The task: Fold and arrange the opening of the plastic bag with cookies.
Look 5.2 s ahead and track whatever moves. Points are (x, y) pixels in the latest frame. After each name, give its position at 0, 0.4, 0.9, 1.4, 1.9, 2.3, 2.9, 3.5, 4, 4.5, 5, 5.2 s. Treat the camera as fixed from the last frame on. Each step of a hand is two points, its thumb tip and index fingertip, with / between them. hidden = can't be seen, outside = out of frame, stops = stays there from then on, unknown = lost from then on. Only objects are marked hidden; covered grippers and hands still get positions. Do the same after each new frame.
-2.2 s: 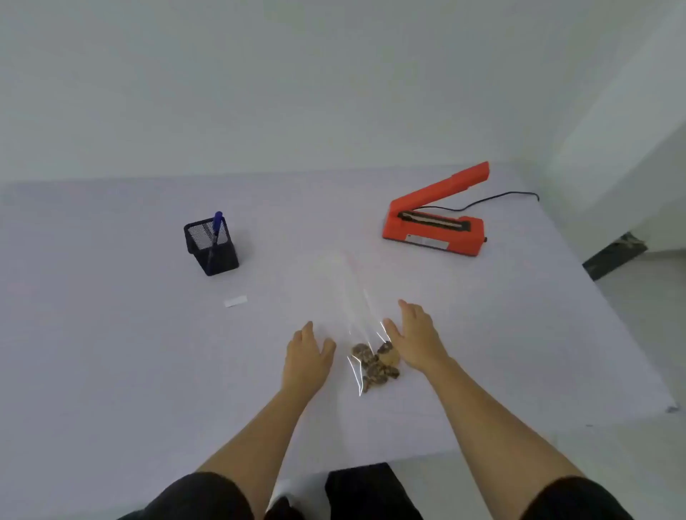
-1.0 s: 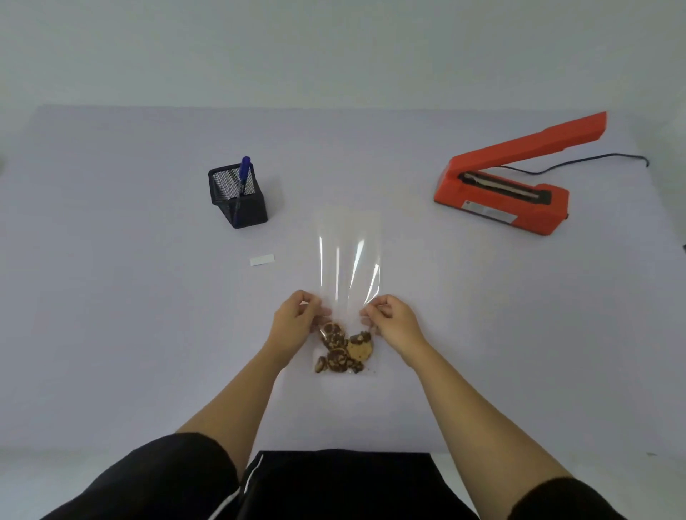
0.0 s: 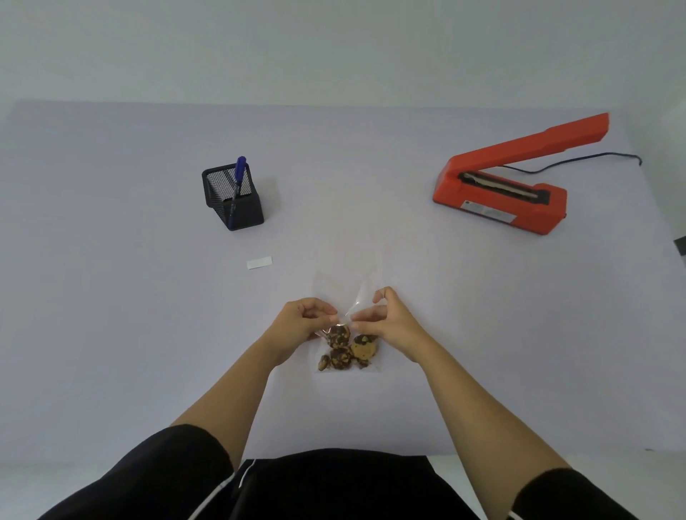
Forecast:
clear plastic bag with cookies: (347, 316) (348, 324) (348, 327) (350, 331) (348, 338) (349, 328) stops
left hand: (338, 321)/(336, 316) (330, 323)/(335, 317) (330, 322)/(313, 291) (330, 331)/(339, 327) (329, 346)/(338, 333) (329, 344)/(338, 321) (323, 335)/(326, 322) (322, 328)/(328, 326) (331, 331)/(334, 333) (340, 332)/(336, 287) (339, 331)/(333, 261) (338, 330)/(334, 256)
right hand: (351, 326)/(371, 304) (351, 328)/(364, 299) (357, 329)/(374, 298) (360, 338)/(361, 341) (353, 350)/(349, 335) (354, 349)/(350, 320) (364, 343)/(368, 311) (364, 331)/(359, 326) (364, 329)/(356, 329) (362, 323)/(365, 290) (360, 325)/(367, 262) (360, 324)/(366, 254)

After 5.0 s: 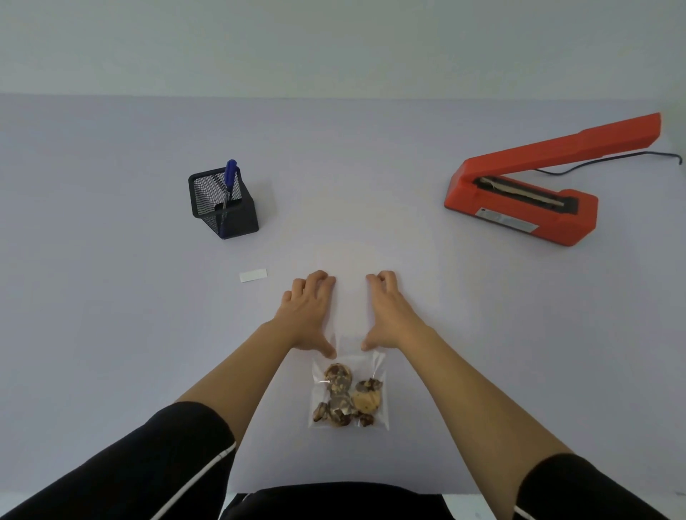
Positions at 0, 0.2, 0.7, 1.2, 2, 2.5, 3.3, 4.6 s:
left hand: (337, 352)/(331, 274) (336, 351)/(333, 269) (328, 351)/(342, 345) (332, 344)/(339, 293) (321, 313)/(335, 296) (330, 335)/(336, 298) (327, 343)/(331, 337) (335, 349)/(336, 332)
right hand: (360, 347)/(369, 276) (360, 345)/(368, 267) (364, 345)/(358, 343) (356, 346)/(362, 290) (364, 337)/(355, 274) (361, 338)/(355, 299) (366, 344)/(357, 338) (366, 347)/(356, 345)

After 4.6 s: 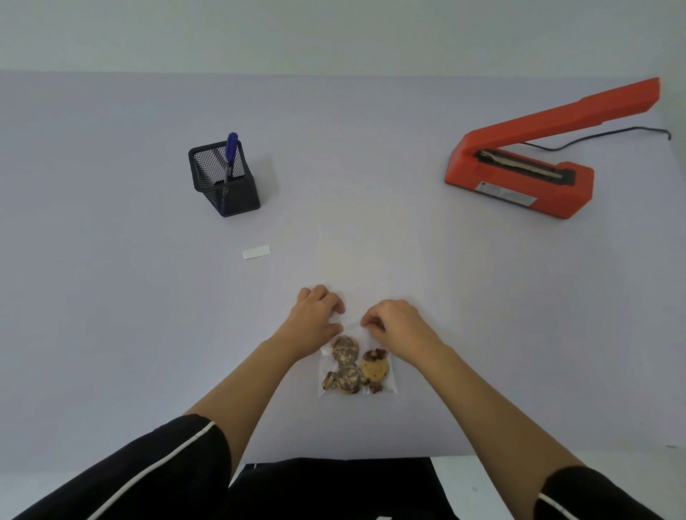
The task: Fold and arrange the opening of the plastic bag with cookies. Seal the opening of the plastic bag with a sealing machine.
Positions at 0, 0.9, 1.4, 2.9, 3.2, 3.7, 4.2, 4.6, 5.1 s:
clear plastic bag with cookies: (356, 322) (357, 324) (359, 323) (355, 320) (354, 320) (355, 319) (370, 345) stops
red heat sealing machine: (519, 177) (519, 177) (519, 177) (519, 177) (519, 177) (519, 177) (519, 177) (529, 175) (526, 215)
left hand: (341, 323)/(341, 306) (362, 329)/(354, 321) (360, 317)/(354, 318) (330, 285)/(341, 271) (337, 280)/(335, 241) (335, 281)/(335, 231) (438, 206)/(424, 171) (491, 174)/(468, 147) (491, 183)/(466, 153)
right hand: (372, 319)/(362, 318) (378, 331)/(372, 323) (386, 326)/(377, 322) (372, 282)/(369, 260) (369, 280)/(369, 244) (370, 282)/(374, 227) (500, 233)/(538, 212) (560, 215)/(582, 189) (560, 259)/(582, 228)

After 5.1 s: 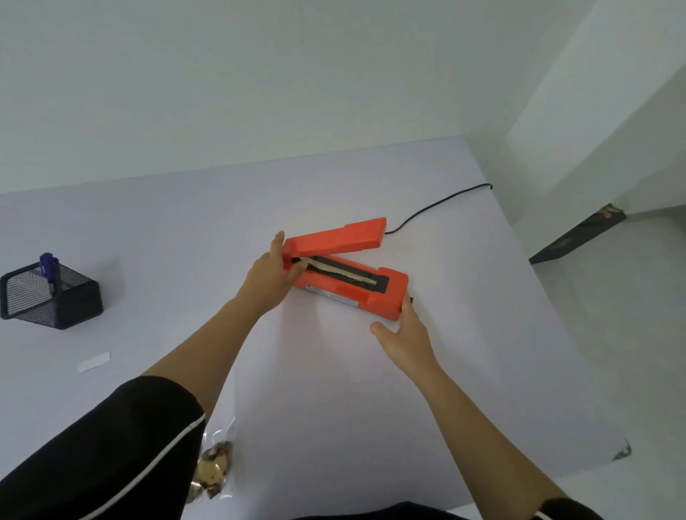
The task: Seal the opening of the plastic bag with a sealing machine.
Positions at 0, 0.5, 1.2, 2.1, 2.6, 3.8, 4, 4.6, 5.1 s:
clear plastic bag with cookies: (218, 445) (218, 445) (198, 419) (258, 377) (309, 351) stops
left hand: (304, 259)/(284, 233) (284, 244)/(280, 249) (160, 391)/(146, 379) (240, 332)/(247, 345) (290, 316)/(296, 331) (294, 313)/(300, 326) stops
right hand: (373, 322)/(395, 285) (370, 333)/(400, 294) (221, 377)/(241, 345) (306, 345)/(302, 349) (352, 332)/(349, 336) (374, 275)/(370, 293) (350, 194)/(345, 184) (253, 190)/(234, 147) (293, 196)/(296, 184)

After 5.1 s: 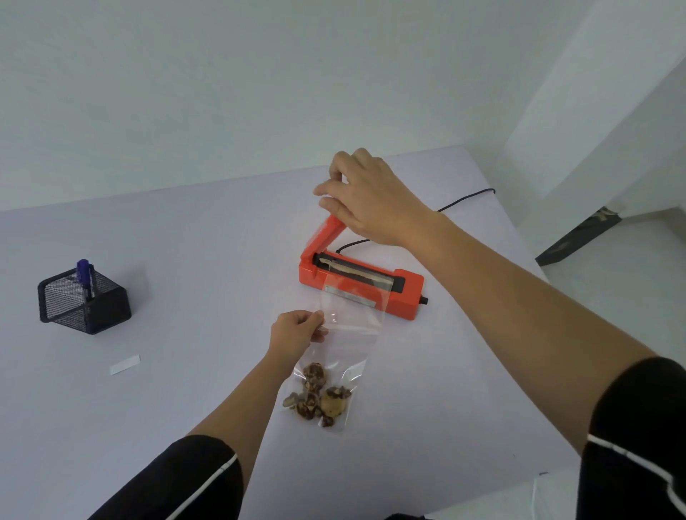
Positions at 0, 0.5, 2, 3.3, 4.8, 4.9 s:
left hand: (318, 313)/(323, 325) (319, 312)/(324, 325) (318, 311)/(322, 322) (320, 311)/(327, 319) (331, 288)/(331, 300) (336, 280)/(333, 292)
right hand: (325, 197)/(324, 187) (389, 244)/(380, 229) (397, 280)/(401, 251) (398, 280)/(402, 251) (410, 308)/(408, 259) (400, 315)/(405, 261)

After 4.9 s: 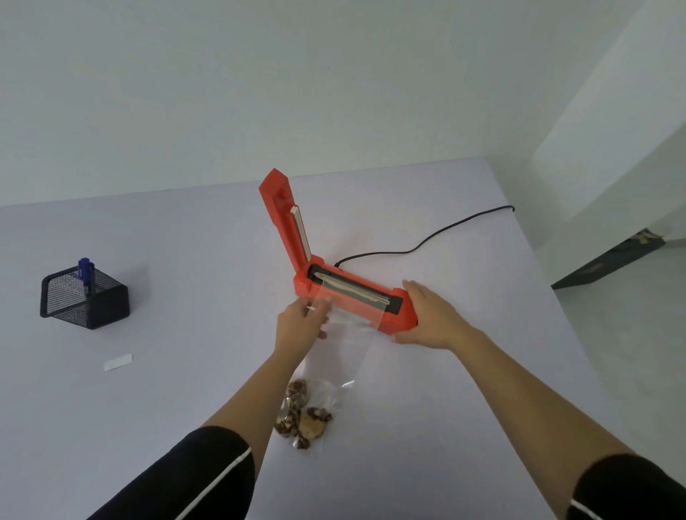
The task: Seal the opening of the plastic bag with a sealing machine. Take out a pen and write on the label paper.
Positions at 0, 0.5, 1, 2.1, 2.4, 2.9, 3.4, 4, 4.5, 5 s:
clear plastic bag with cookies: (330, 362) (341, 360) (338, 362) (313, 341) (241, 367) (241, 428) (243, 427) (236, 420) (210, 442) (210, 442)
left hand: (328, 296)/(325, 308) (323, 299)/(330, 307) (334, 292)/(334, 299) (270, 294)/(276, 303) (187, 314)/(197, 319) (214, 350)/(215, 360) (227, 347)/(213, 356) (202, 330)/(194, 335) (1, 307)/(15, 304) (36, 300)/(59, 299)
right hand: (392, 339)/(405, 281) (389, 331)/(402, 276) (389, 330)/(402, 274) (382, 330)/(395, 289) (279, 418)/(274, 402) (263, 460)/(270, 460) (264, 455)/(275, 441) (255, 427)/(263, 422) (136, 291)/(134, 294) (69, 267)/(73, 258)

